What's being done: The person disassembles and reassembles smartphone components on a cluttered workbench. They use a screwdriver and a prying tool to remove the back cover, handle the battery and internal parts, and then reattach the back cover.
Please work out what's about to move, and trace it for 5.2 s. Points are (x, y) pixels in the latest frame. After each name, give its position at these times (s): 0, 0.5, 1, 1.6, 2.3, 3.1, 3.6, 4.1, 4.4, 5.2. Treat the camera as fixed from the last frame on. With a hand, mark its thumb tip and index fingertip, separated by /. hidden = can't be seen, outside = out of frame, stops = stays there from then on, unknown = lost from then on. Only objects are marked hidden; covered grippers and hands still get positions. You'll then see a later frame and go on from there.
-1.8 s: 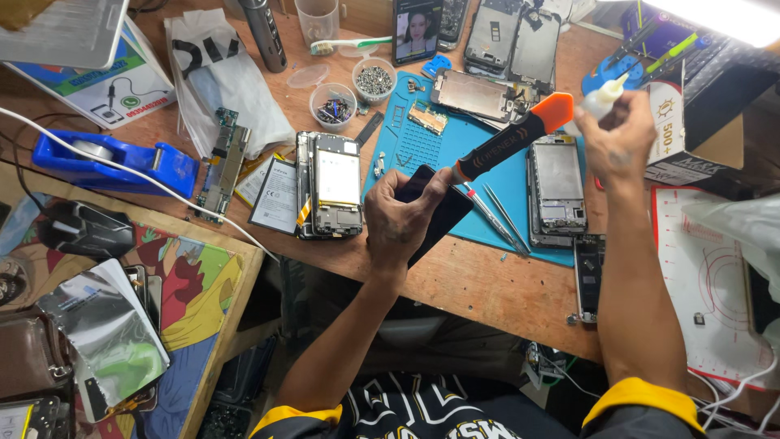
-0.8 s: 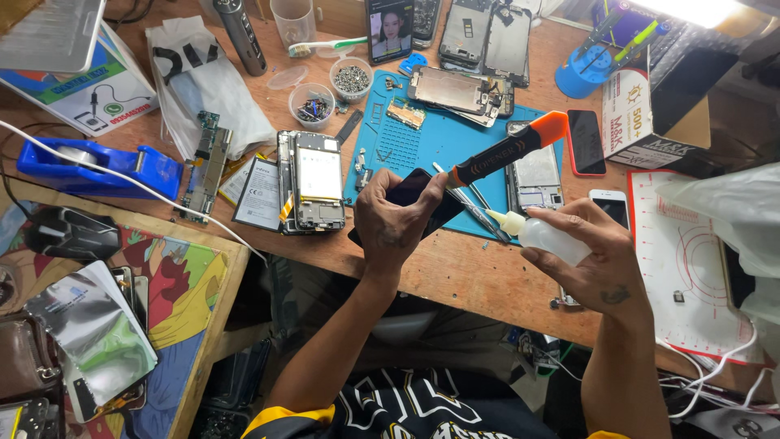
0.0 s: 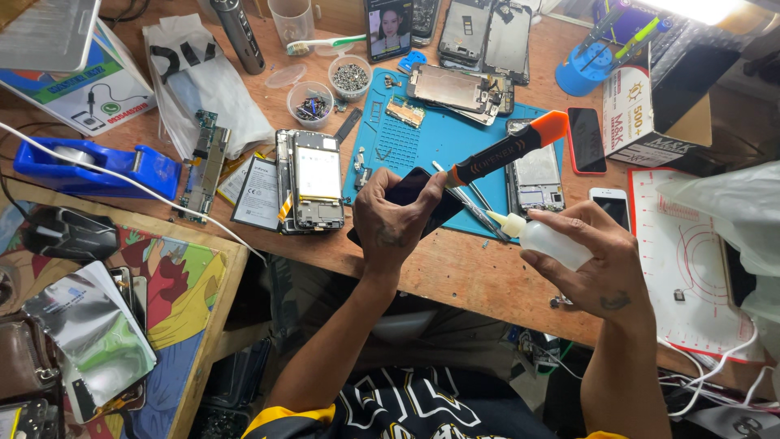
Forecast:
translucent squeeze bottle with needle tip: (548, 241) (550, 244) (587, 133) (555, 82) stops
black and orange prying tool: (505, 150) (504, 149) (496, 145) (499, 154) (546, 215) (549, 199) (536, 219) (529, 206) (527, 206) (517, 209)
black phone screen assembly with metal back: (420, 205) (421, 204) (417, 202) (412, 206) (435, 215) (440, 222) (434, 226) (427, 230) stops
left hand: (444, 178)/(410, 201) (444, 179)/(410, 201) (435, 176)/(406, 200) (433, 181)/(405, 201) (470, 207)/(430, 208) (471, 240)/(435, 199) (466, 248)/(431, 203) (461, 263)/(427, 203) (432, 238)/(433, 203) (425, 212)/(441, 207)
right hand: (524, 256)/(533, 211) (524, 257)/(535, 215) (579, 138)/(598, 114) (546, 98)/(581, 78) (507, 209)/(515, 193) (508, 201)/(509, 190) (487, 224)/(496, 205) (490, 218)/(489, 201) (488, 218)/(488, 198) (471, 218)/(475, 202)

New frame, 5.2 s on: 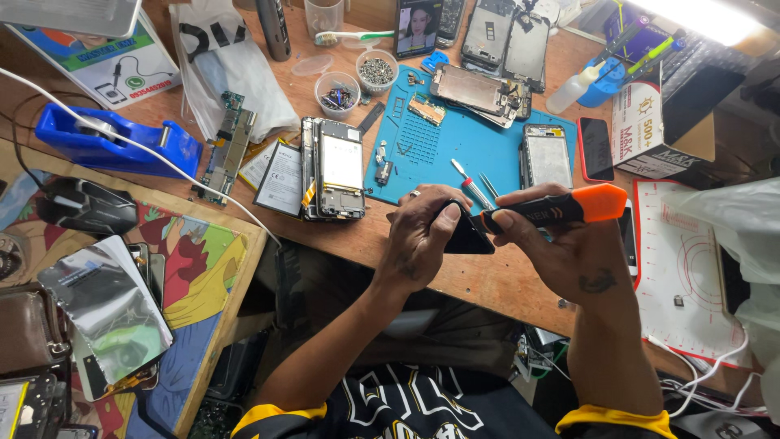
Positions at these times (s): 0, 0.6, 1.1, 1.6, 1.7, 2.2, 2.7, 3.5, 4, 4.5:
black and orange prying tool: (548, 212) (556, 205) (561, 215) (565, 217) (549, 202) (529, 217) (507, 222) (497, 233) (494, 229) (493, 226)
black phone screen assembly with metal back: (457, 230) (460, 217) (447, 204) (443, 197) (443, 195) (426, 198) (417, 199) (422, 199) stops
left hand: (454, 211)/(467, 207) (484, 253)/(456, 178) (469, 226)/(445, 162) (467, 219)/(436, 153) (468, 218)/(433, 151) (455, 223)/(407, 147) (441, 203)/(415, 156) (457, 197)/(419, 160) (453, 198)/(425, 163) (438, 211)/(441, 193)
right hand: (501, 219)/(505, 204) (515, 200)/(518, 193) (522, 208)/(525, 205) (518, 207)/(522, 202) (510, 202)/(511, 200) (489, 214)/(496, 198) (468, 221)/(473, 201) (461, 228)/(470, 211) stops

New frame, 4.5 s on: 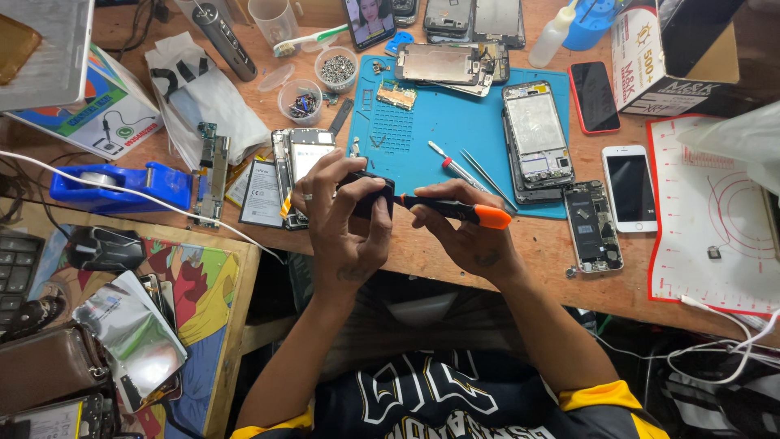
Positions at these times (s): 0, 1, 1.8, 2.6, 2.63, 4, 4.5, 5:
black and orange prying tool: (450, 209) (458, 211) (455, 217) (492, 229) (503, 225) (364, 158) (389, 149) (404, 156)
black phone screen assembly with metal back: (368, 198) (377, 193) (385, 200) (385, 208) (384, 208) (378, 206) (380, 206) (344, 222)
left hand: (383, 204)/(381, 186) (404, 184)/(384, 181) (405, 187)/(386, 182) (414, 218)/(376, 166) (414, 218)/(373, 163) (414, 225)/(355, 156) (415, 225)/(356, 161) (369, 240)/(294, 199)
right hand: (418, 216)/(421, 195) (421, 216)/(426, 195) (427, 231)/(424, 210) (459, 230)/(460, 211) (468, 227)/(469, 208) (377, 181)/(380, 154) (405, 163)/(407, 149) (404, 178)/(425, 170)

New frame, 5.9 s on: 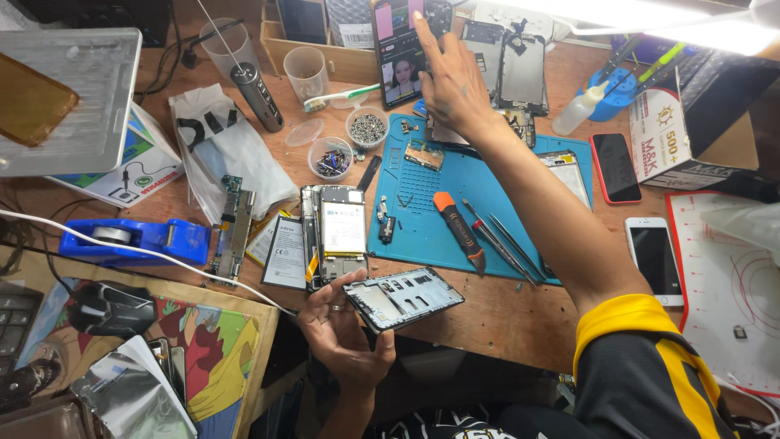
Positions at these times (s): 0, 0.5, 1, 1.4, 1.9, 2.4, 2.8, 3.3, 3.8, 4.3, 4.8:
left hand: (390, 333)/(326, 287) (387, 329)/(324, 284) (387, 329)/(324, 284) (387, 329)/(324, 284) (386, 328)/(324, 286) (384, 330)/(324, 285) (387, 329)/(324, 285) (388, 326)/(324, 284) (402, 312)/(331, 270) (428, 313)/(370, 264) (431, 316)/(377, 266)
right hand: (424, 77)/(420, 15) (425, 79)/(417, 20) (430, 90)/(415, 40) (430, 99)/(420, 86) (433, 103)/(427, 94) (411, 123)/(412, 107) (397, 137)/(401, 106) (405, 133)/(420, 97) (407, 129)/(427, 91) (405, 129)/(426, 84) (406, 131)/(421, 83)

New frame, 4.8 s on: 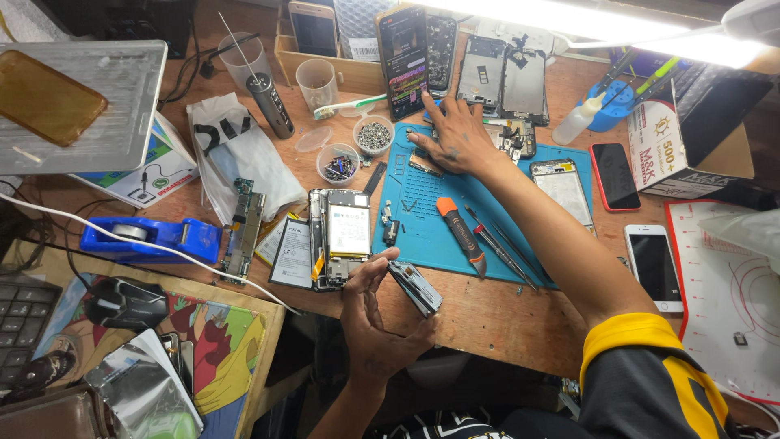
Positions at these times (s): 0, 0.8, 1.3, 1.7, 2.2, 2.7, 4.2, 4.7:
black phone screen assembly with metal back: (414, 288) (414, 289) (416, 288) (417, 289) (425, 287) (430, 286) (444, 312) (445, 313)
left hand: (434, 314)/(382, 263) (433, 315)/(384, 264) (435, 316)/(391, 263) (438, 318)/(394, 264) (446, 314)/(404, 257) (446, 311)/(407, 256) (435, 292)/(421, 266) (430, 298)/(428, 272)
right hand: (412, 138)/(426, 93) (407, 129)/(421, 80) (416, 135)/(433, 83) (423, 133)/(440, 81) (419, 231)/(411, 195) (438, 333)/(412, 260) (451, 346)/(432, 272) (441, 347)/(438, 276)

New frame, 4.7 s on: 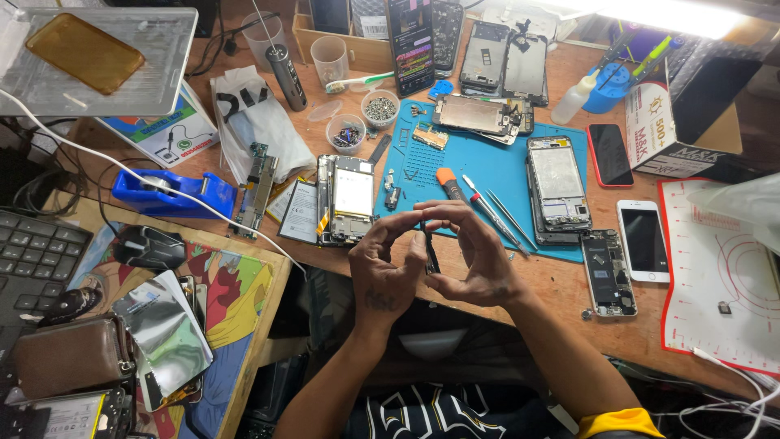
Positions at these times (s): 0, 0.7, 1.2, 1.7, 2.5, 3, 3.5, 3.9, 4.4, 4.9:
left hand: (417, 237)/(417, 214) (424, 254)/(418, 222) (415, 256)/(414, 228) stops
right hand: (425, 282)/(426, 215) (417, 291)/(426, 223) (418, 298)/(421, 228) (439, 97)/(455, 61) (404, 67)/outside (411, 93)/(452, 9) (420, 81)/(461, 0) (433, 83)/(466, 3) (432, 86)/(449, 20) (418, 84)/(409, 36)

